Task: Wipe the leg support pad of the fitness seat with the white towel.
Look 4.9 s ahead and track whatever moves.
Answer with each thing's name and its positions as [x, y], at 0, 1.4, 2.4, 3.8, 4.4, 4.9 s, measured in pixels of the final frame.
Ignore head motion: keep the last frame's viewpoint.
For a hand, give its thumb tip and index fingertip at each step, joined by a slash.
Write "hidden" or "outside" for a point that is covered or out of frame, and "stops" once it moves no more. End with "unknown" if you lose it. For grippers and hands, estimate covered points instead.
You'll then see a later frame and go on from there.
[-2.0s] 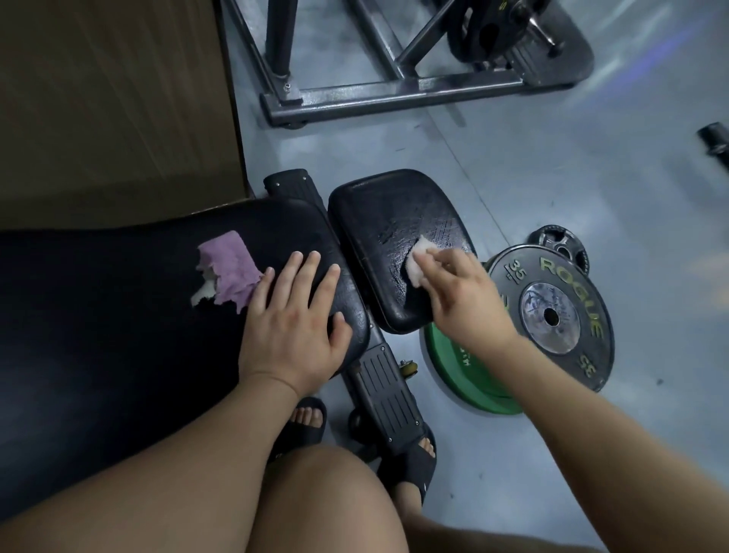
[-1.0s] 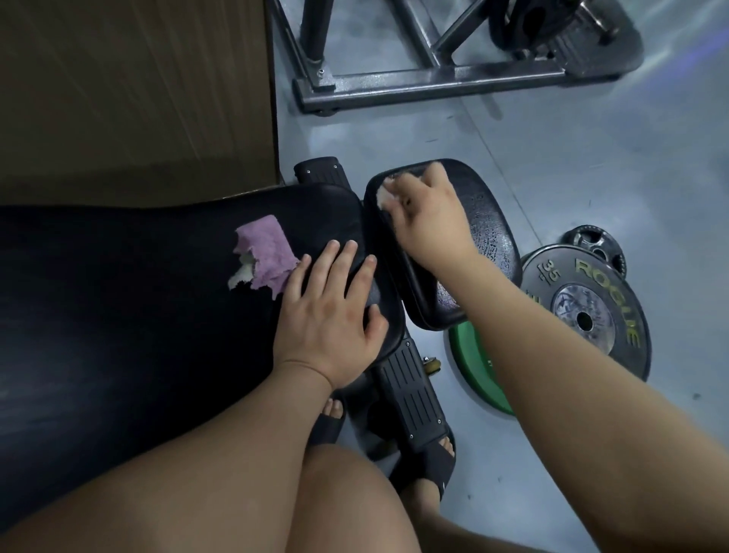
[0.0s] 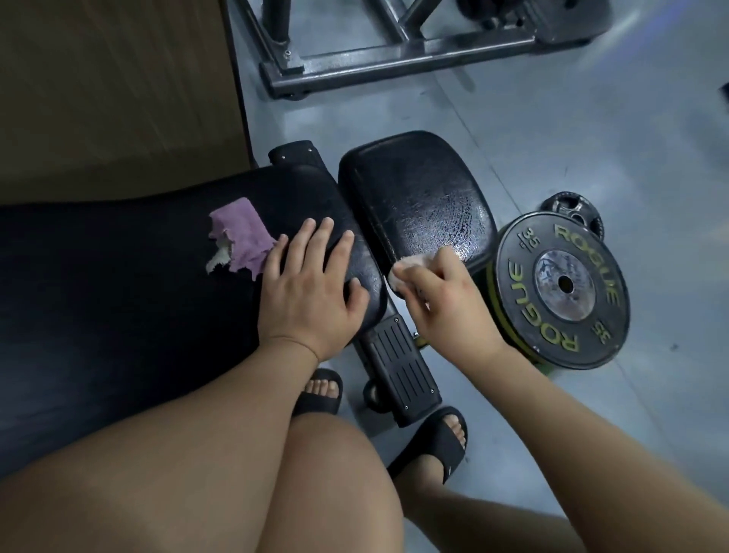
white towel: [404, 269] [449, 293] [511, 231] [478, 190] [507, 248] [467, 151]
left hand: [351, 276]/[341, 229] [365, 268]/[344, 241] [385, 268]/[378, 248] [385, 268]/[375, 243] [385, 269]/[377, 234] [383, 268]/[370, 233]
right hand: [403, 280]/[399, 266] [441, 299]/[446, 304] [511, 226]/[507, 231] [484, 192]/[479, 195] [505, 245]/[496, 251] [462, 147]/[467, 158]

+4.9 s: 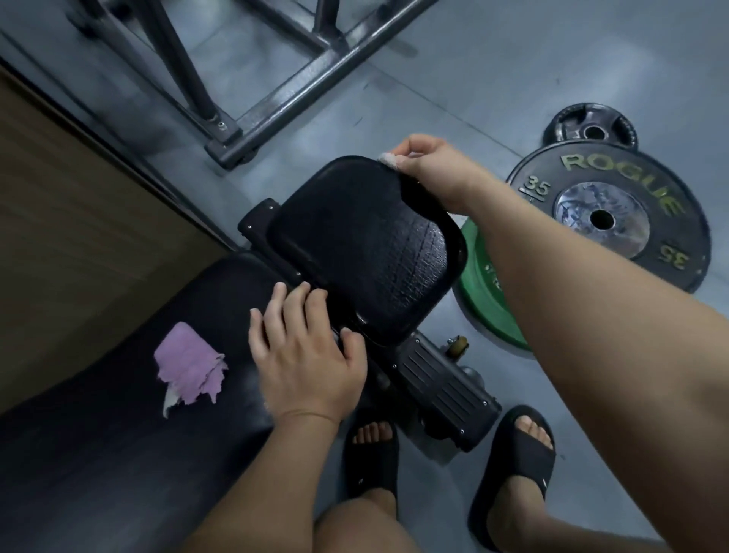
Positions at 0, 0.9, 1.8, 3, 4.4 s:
white towel: [388, 160] [349, 150] hidden [342, 176] [401, 238]
right hand: [380, 158]/[391, 167] [347, 155]/[353, 157] [258, 236]/[255, 238] [356, 179]/[351, 193] [422, 249]/[407, 257]

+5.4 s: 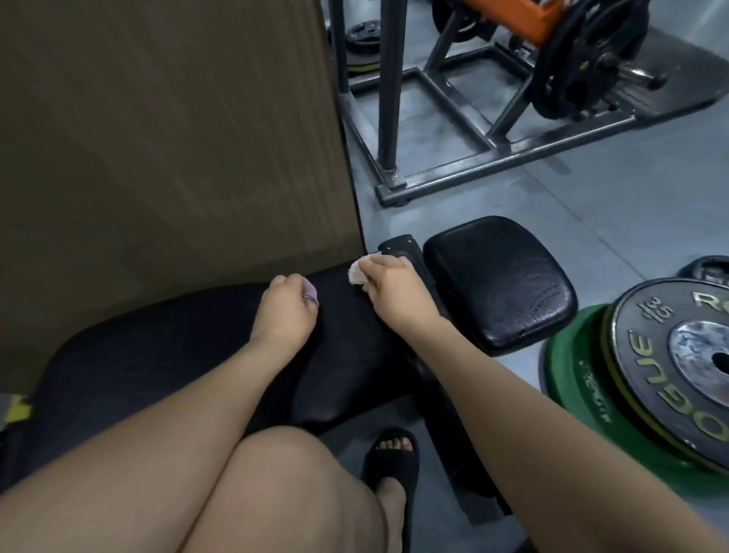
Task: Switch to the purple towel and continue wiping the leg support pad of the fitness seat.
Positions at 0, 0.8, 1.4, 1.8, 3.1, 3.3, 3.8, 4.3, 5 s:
purple towel: [309, 292] [493, 319] [512, 334] [513, 316] [491, 291] [489, 301] [476, 310] [504, 305] [559, 306]
left hand: [301, 293]/[310, 298] [448, 312]/[455, 304] [448, 331]/[449, 318] [448, 333]/[447, 323] [450, 334]/[450, 308] [452, 331]/[450, 304] [452, 332]/[448, 312] [451, 330]/[456, 302] [452, 328]/[456, 302]
right hand: [375, 288]/[362, 285] [509, 316]/[510, 318] [526, 324]/[518, 322] [523, 328]/[517, 319] [493, 301]/[479, 287] [494, 315]/[479, 293] [487, 323]/[462, 304] [509, 318]/[496, 297] [556, 322]/[550, 300]

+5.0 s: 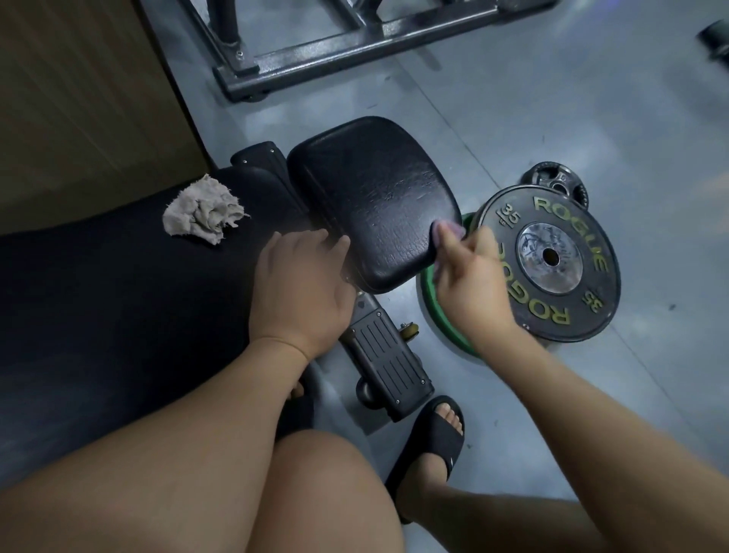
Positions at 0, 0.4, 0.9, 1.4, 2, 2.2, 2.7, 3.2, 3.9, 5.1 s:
purple towel: [448, 230] [451, 220] [404, 137] [413, 153] [392, 158] [387, 168] [374, 210] [411, 179] [355, 200] [345, 122]
right hand: [445, 250]/[440, 224] [454, 219]/[448, 205] [410, 137]/[401, 141] [416, 148]/[408, 147] [405, 167]/[385, 160] [395, 178]/[383, 175] [389, 222]/[367, 208] [418, 188]/[403, 177] [367, 198]/[348, 202] [358, 133]/[343, 131]

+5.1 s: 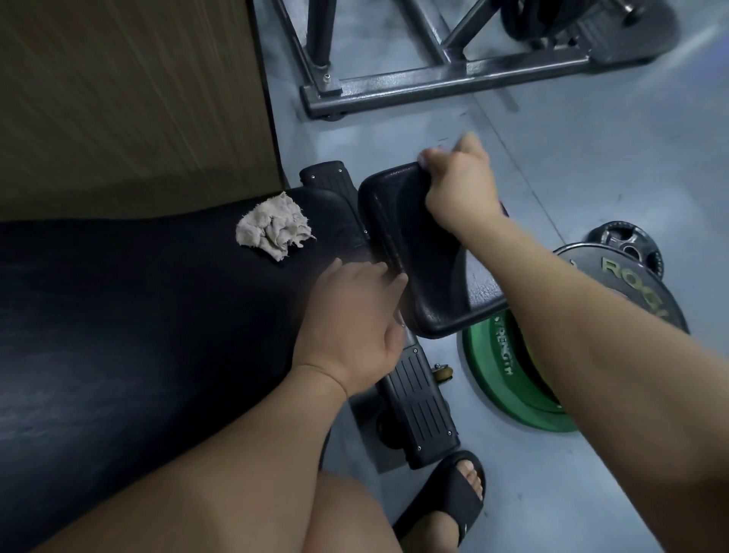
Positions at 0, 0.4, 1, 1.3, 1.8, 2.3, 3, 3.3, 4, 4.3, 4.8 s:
purple towel: [425, 161] [391, 172] [365, 200] [396, 244] [413, 298] [372, 186] [408, 255] [451, 241] [448, 182] [396, 187] [362, 174]
left hand: [388, 314]/[394, 275] [386, 316]/[392, 276] [388, 318]/[392, 280] [389, 319]/[391, 283] [360, 314]/[352, 279] stops
right hand: [436, 173]/[421, 168] [406, 184]/[386, 180] [369, 200]/[363, 210] [414, 253]/[392, 257] [432, 308]/[406, 303] [383, 187]/[367, 191] [427, 270]/[398, 246] [457, 270]/[448, 233] [459, 192]/[441, 185] [409, 194]/[392, 181] [365, 171]/[351, 184]

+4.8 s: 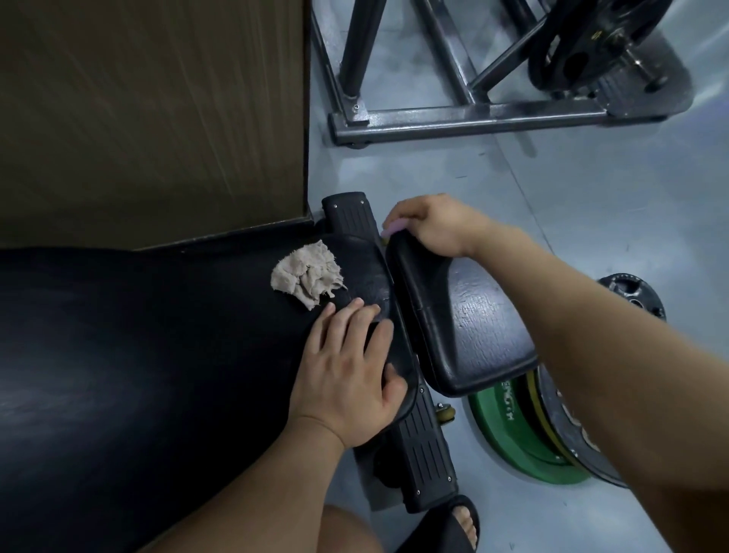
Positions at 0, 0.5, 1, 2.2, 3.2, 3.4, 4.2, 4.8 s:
purple towel: [395, 227] [396, 227] [432, 216] [462, 211] [521, 272] [531, 292] [525, 362] [472, 411]
right hand: [399, 224]/[384, 235] [395, 234]/[404, 241] [437, 212]/[445, 221] [473, 211]/[461, 202] [526, 265]/[517, 279] [547, 280]/[526, 304] [540, 367]/[530, 359] [492, 403]/[469, 422]

